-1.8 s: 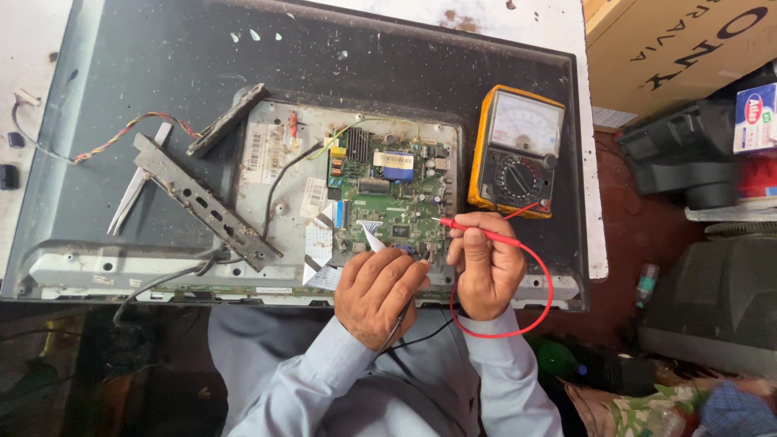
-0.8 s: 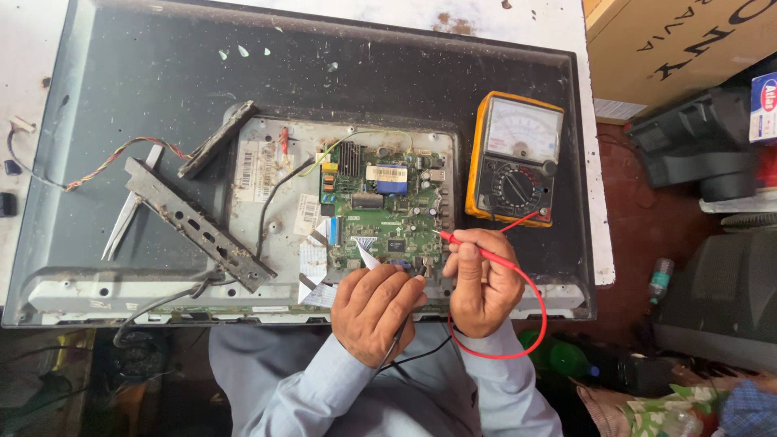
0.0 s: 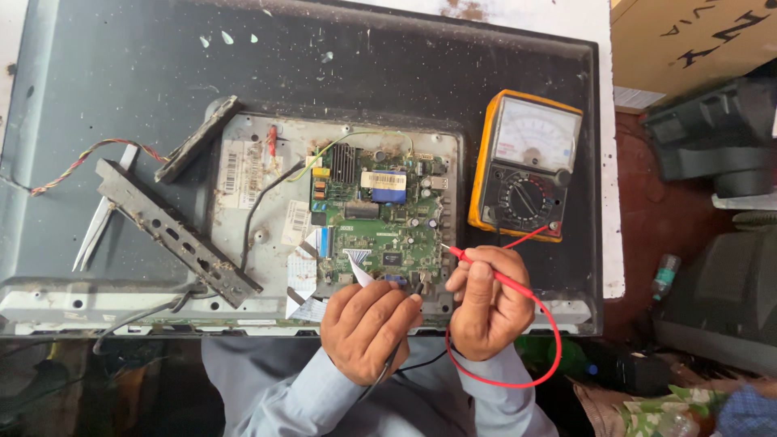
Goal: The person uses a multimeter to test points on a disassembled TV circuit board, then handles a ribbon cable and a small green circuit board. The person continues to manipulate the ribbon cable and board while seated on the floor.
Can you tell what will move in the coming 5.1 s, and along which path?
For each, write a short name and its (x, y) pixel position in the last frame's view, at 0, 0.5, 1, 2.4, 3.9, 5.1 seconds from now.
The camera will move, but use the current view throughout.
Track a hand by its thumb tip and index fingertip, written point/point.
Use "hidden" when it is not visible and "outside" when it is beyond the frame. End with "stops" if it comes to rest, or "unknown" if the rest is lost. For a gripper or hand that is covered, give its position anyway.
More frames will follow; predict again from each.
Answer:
red multimeter test probe: (488, 271) (475, 267) (468, 261) (466, 259) (467, 260) (461, 255)
right hand: (483, 265)/(473, 253) (465, 258)/(461, 246) (460, 256)/(458, 243) (454, 253)/(454, 239) (456, 253)/(452, 242) (447, 247)/(446, 236)

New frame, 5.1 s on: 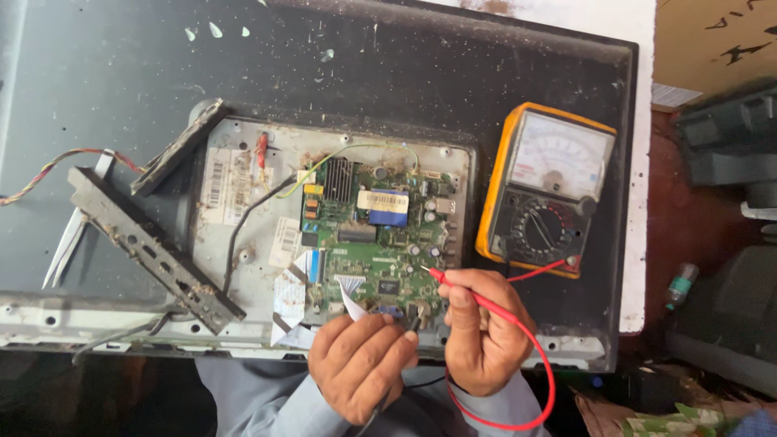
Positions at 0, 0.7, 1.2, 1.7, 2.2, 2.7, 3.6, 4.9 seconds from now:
red multimeter test probe: (474, 296) (491, 303) (490, 303) (484, 301) (485, 302) (484, 305) (490, 310) (487, 304)
left hand: (414, 341)/(407, 333) (415, 343)/(403, 342) (414, 336)/(403, 336) (414, 337)/(403, 331) (415, 341)/(409, 336) (405, 361)/(401, 348) (413, 372)/(409, 359) (414, 351)/(409, 339)
right hand: (458, 286)/(458, 272) (488, 301)/(484, 283) (481, 296)/(478, 281) (476, 290)/(470, 279) (477, 292)/(472, 280) (470, 291)/(467, 282) (480, 301)/(475, 292) (476, 294)/(467, 282)

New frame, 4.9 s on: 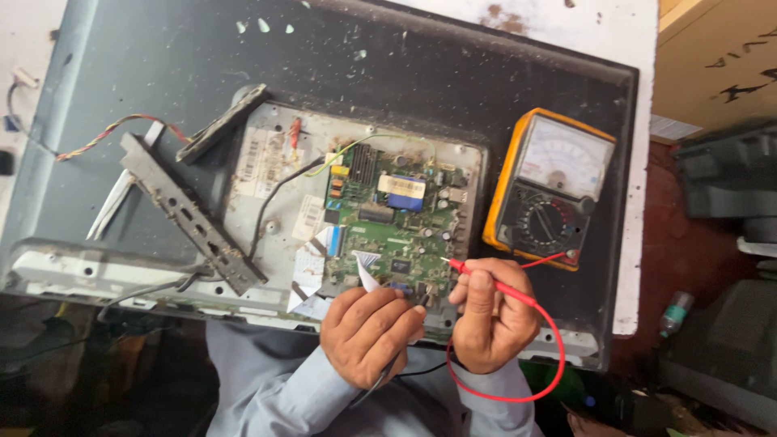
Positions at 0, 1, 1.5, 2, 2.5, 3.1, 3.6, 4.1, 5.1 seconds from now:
red multimeter test probe: (490, 282) (491, 276) (476, 274) (465, 273) stops
right hand: (481, 271)/(474, 262) (482, 264)/(475, 257) (465, 265)/(461, 257) (452, 263)/(450, 256) stops

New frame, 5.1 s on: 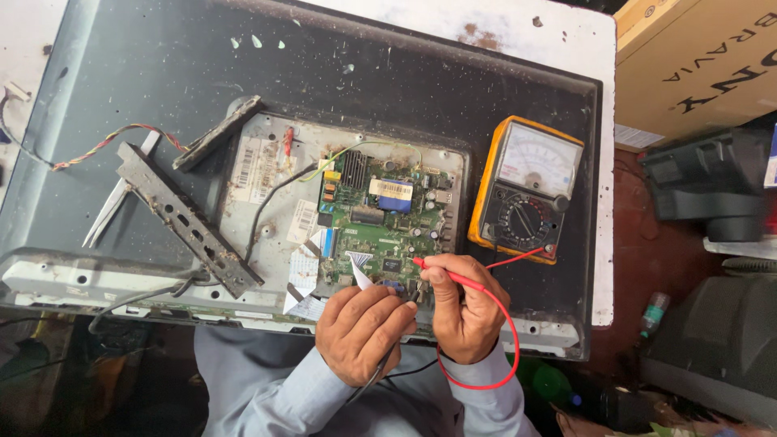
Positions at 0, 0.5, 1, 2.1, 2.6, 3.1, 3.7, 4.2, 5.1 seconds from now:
red multimeter test probe: (449, 274) (449, 276) (449, 275) (447, 273) (447, 273) (459, 272) (457, 275) (411, 267) (404, 264)
left hand: (412, 318)/(409, 303) (409, 318)/(409, 303) (409, 318)/(410, 303) (408, 316)/(408, 300) (409, 315)/(406, 300) (408, 314)/(405, 299) (409, 316)/(406, 301) (403, 322)/(406, 304) (396, 329)/(402, 306)
right hand: (435, 263)/(433, 259) (433, 265)/(432, 259) (433, 263)/(432, 259) (432, 263)/(431, 257) (431, 262)/(429, 257) (448, 265)/(444, 258) (443, 269)/(437, 258) (392, 261)/(391, 251) (388, 258)/(387, 252)

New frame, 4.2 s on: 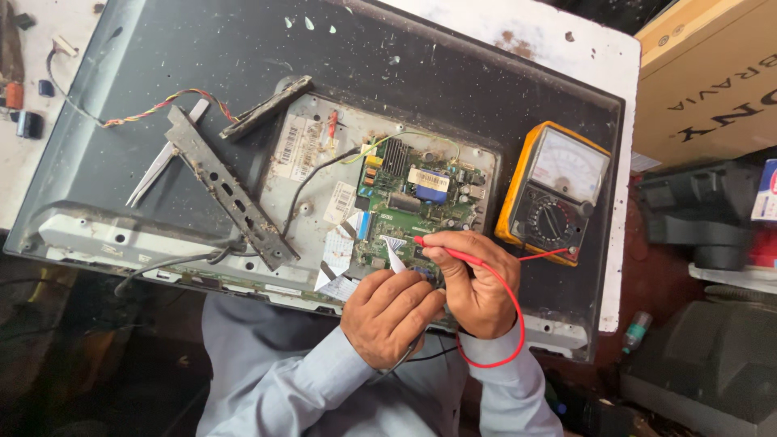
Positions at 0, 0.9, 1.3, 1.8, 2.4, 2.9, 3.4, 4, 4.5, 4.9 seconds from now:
red multimeter test probe: (449, 252) (444, 250) (443, 249) (441, 249) (441, 249) (439, 249) (588, 384) hidden hidden hidden
right hand: (431, 246)/(431, 236) (429, 243)/(428, 237) (428, 243)/(426, 236) (426, 244)/(423, 235) (424, 244)/(425, 232) (423, 244)/(421, 233) (577, 334)/(583, 288) outside/(693, 395) outside/(690, 415) outside/(674, 413)

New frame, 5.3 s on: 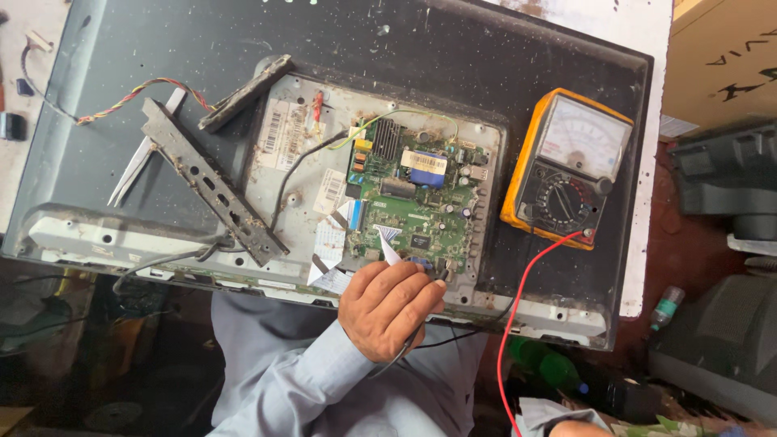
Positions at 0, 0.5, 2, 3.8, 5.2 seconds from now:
right hand: outside/(677, 423) (462, 366)/(476, 346) (503, 280)/(504, 267) (508, 280)/(501, 264) (519, 280)/(512, 262)

